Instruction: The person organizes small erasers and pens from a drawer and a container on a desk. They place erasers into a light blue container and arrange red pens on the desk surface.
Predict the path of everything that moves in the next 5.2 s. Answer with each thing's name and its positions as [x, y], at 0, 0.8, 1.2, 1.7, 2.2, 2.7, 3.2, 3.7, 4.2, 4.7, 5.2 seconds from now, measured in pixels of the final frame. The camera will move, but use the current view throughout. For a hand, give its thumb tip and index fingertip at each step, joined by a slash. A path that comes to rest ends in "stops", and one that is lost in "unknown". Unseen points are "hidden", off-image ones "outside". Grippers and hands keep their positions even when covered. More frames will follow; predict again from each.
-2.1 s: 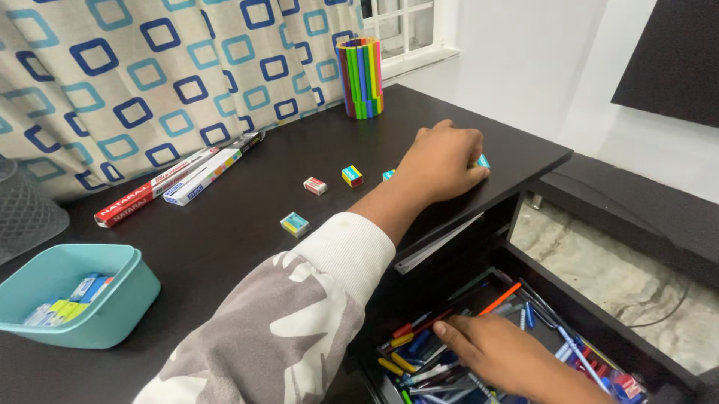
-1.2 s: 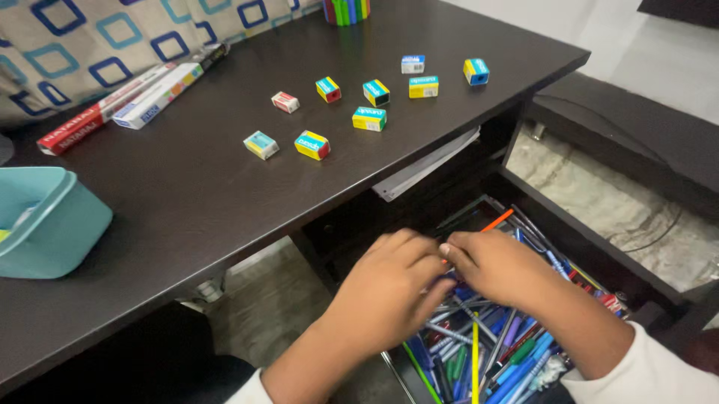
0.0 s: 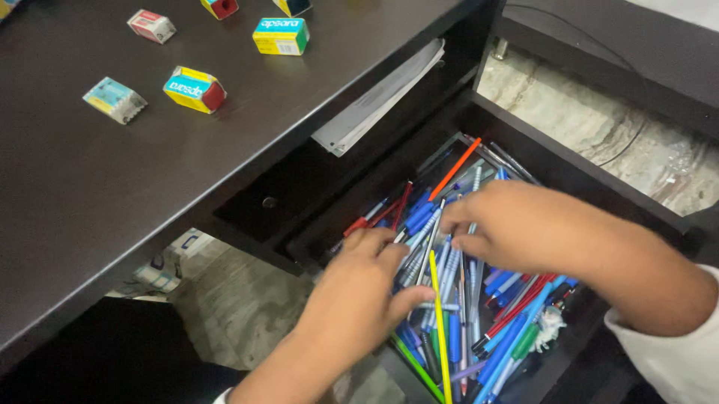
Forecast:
pile of assorted pens: [461, 286] [474, 248] [462, 249] [492, 253] [495, 248] [476, 256] [475, 268] [466, 271] [337, 326] stops
left hand: [433, 301]/[405, 259] [442, 295]/[455, 263] [451, 311]/[469, 269] [464, 315]/[475, 276] [463, 311]/[467, 277] [464, 300]/[466, 278] [467, 305]/[461, 288] [458, 310]/[456, 279] [467, 257]/[471, 246] [186, 159]/[43, 56] [252, 199]/[54, 70]
right hand: [460, 248]/[444, 229] [536, 251]/[553, 252] [503, 204]/[510, 198] [522, 173]/[518, 171] [562, 229]/[570, 212] [572, 258]/[552, 219] [555, 252]/[536, 212] [522, 236]/[531, 226] [468, 145]/[481, 122] [322, 32]/[300, 7] outside

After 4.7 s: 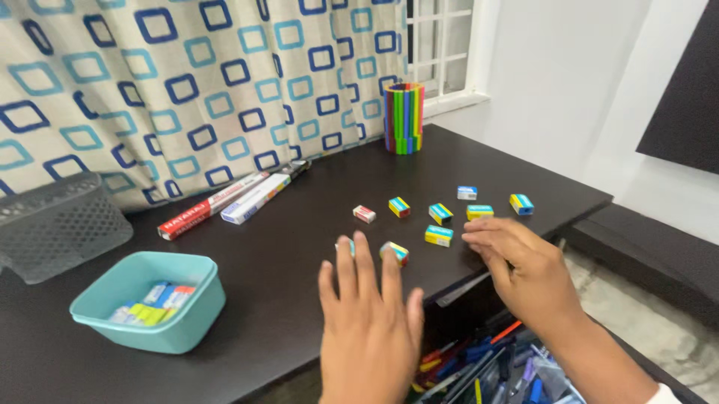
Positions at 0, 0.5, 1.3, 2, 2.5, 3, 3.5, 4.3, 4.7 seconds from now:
light blue plastic container: [151, 301] [151, 301] [151, 301] [177, 293] [245, 309] [266, 324] [232, 307] [249, 276] [251, 276]
yellow-teal boxed sharpener with red end: [395, 252] [395, 252] [395, 252] [390, 249] [406, 260] [445, 257] [193, 294] [186, 291] [189, 284]
left hand: [416, 291]/[382, 243] [439, 317]/[376, 245] [138, 295]/[72, 274] [159, 328]/[137, 301] [149, 310]/[144, 290] [214, 391]/[156, 279] [197, 373]/[144, 277] [209, 336]/[149, 259] [209, 330]/[153, 251]
right hand: [477, 246]/[469, 235] [549, 199]/[525, 181] [381, 258]/[380, 236] [377, 259]/[390, 240] [397, 269]/[403, 251] [440, 266]/[440, 250] [184, 313]/[187, 278] [223, 297]/[178, 282] [289, 229]/[280, 213]

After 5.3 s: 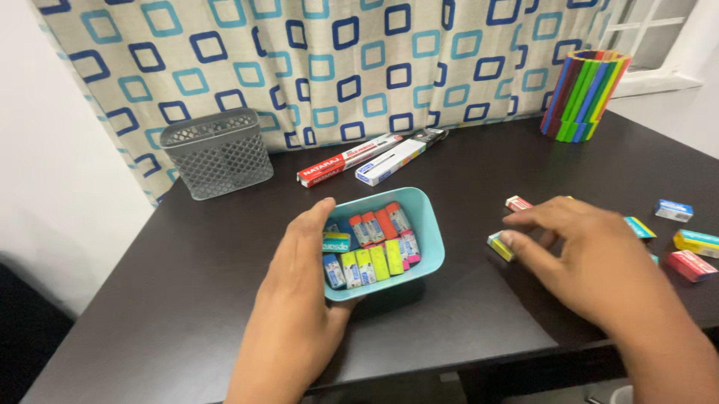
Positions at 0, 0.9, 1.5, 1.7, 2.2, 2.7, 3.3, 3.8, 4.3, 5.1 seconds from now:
light blue plastic container: [380, 244] [391, 256] [405, 267] [409, 269] [414, 265] [418, 262] [405, 255] [417, 263] [421, 268] [422, 268]
yellow-teal boxed sharpener with red end: [336, 241] [343, 251] [364, 260] [369, 259] [368, 258] [365, 257] [356, 251] [368, 258] [379, 264] [375, 266]
white eraser in pale teal sleeve: [501, 245] [492, 213] [402, 254] [403, 256] [400, 254] [398, 252] [383, 247] [397, 252] [405, 260] [403, 261]
small red and white eraser: [518, 204] [518, 204] [518, 204] [518, 204] [518, 204] [518, 204] [501, 238] [459, 238] [442, 246] [446, 258]
left hand: [353, 292]/[326, 201] [353, 309]/[335, 211] [373, 321]/[360, 216] [376, 319]/[367, 221] [385, 318]/[368, 218] [377, 316]/[359, 214] [358, 314]/[353, 212] [372, 321]/[364, 216] [380, 324]/[377, 223] [383, 323]/[371, 224]
right hand: [505, 239]/[516, 221] [495, 233]/[499, 191] [434, 276]/[420, 249] [441, 281]/[420, 252] [445, 290]/[416, 265] [515, 211]/[506, 192] [500, 244]/[501, 227] [480, 255]/[474, 222] [454, 259]/[446, 234] [464, 279]/[459, 253]

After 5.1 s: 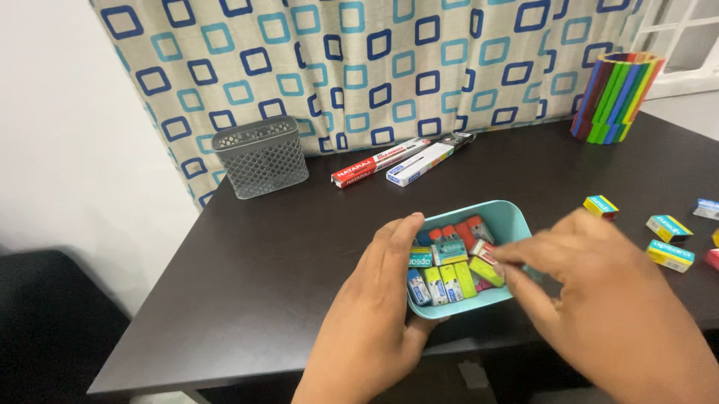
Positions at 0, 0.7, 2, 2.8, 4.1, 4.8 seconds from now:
light blue plastic container: [467, 259] [474, 256] [491, 257] [505, 257] [497, 258] [499, 256]
yellow-teal boxed sharpener with red end: [420, 257] [427, 253] hidden [454, 251] stops
white eraser in pale teal sleeve: [449, 251] [452, 247] [471, 246] [479, 244] stops
small red and white eraser: [486, 254] [490, 248] [505, 249] [526, 260] stops
yellow-teal boxed sharpener with red end: [601, 206] [601, 206] [601, 206] [581, 204] [505, 233] [504, 238]
left hand: [427, 312]/[418, 216] [430, 312]/[424, 216] [457, 315]/[456, 224] [443, 313]/[456, 216] [451, 317]/[455, 217] [450, 315]/[454, 217]
right hand: [506, 274]/[500, 248] [508, 271]/[501, 240] [514, 262]/[510, 237] [589, 228]/[590, 211] [531, 253]/[512, 229] [529, 247]/[518, 223]

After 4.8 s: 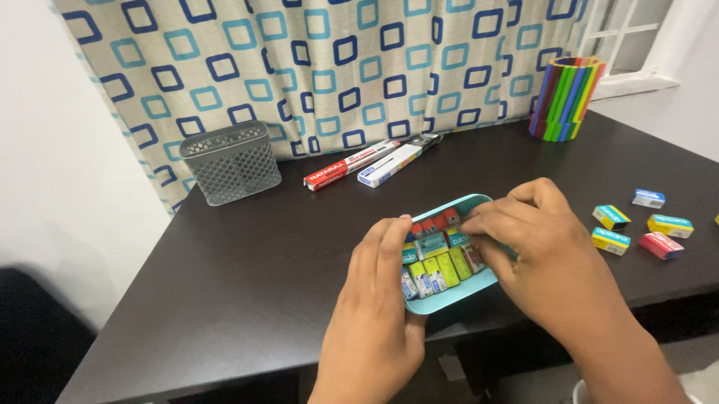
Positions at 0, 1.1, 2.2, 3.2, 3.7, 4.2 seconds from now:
light blue plastic container: [449, 254] [459, 259] [452, 263] [454, 258] [460, 264] [459, 265]
yellow-teal boxed sharpener with red end: [409, 252] [411, 257] [414, 266] [407, 262] [409, 267] [410, 268]
white eraser in pale teal sleeve: [431, 245] [437, 250] hidden [437, 252] [440, 258] [440, 260]
small red and white eraser: [473, 258] [481, 264] hidden [482, 267] [487, 273] [485, 275]
yellow-teal boxed sharpener with red end: [457, 237] [470, 240] hidden [469, 242] [474, 248] [471, 250]
yellow-teal boxed sharpener with green end: [610, 240] [560, 217] [414, 243] [411, 237] [415, 241] [414, 244]
yellow-teal boxed sharpener with black end: [611, 217] [611, 217] [611, 217] [575, 225] [561, 229] [548, 252]
left hand: [410, 313]/[406, 220] [423, 312]/[399, 217] [431, 319]/[394, 227] [432, 311]/[394, 222] [433, 320]/[395, 224] [438, 314]/[393, 225]
right hand: [479, 244]/[468, 222] [570, 233]/[571, 200] [442, 268]/[431, 242] [540, 217]/[524, 199] [565, 238]/[563, 215] [548, 256]/[542, 230]

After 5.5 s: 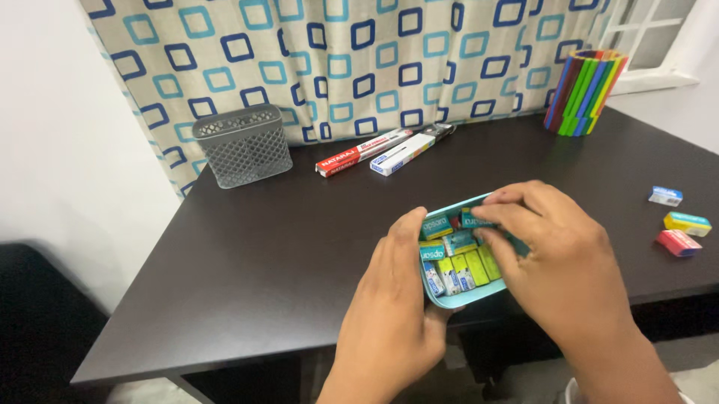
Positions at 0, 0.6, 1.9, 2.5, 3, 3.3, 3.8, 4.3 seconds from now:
red boxed sharpener: [679, 242] [679, 242] [670, 242] [541, 210] [491, 212] [485, 216] [491, 212] [498, 210]
left hand: [436, 306]/[418, 214] [444, 306]/[422, 216] [450, 300]/[413, 210] [449, 303]/[417, 213] [454, 306]/[418, 215] [451, 307]/[418, 218] [447, 308]/[418, 217] [442, 305]/[419, 215]
right hand: [485, 234]/[483, 213] [494, 231]/[483, 215] [666, 238]/[686, 218] [542, 226]/[544, 201] [495, 225]/[500, 199] [495, 227]/[495, 205] [500, 217]/[505, 201] [497, 219]/[502, 199]

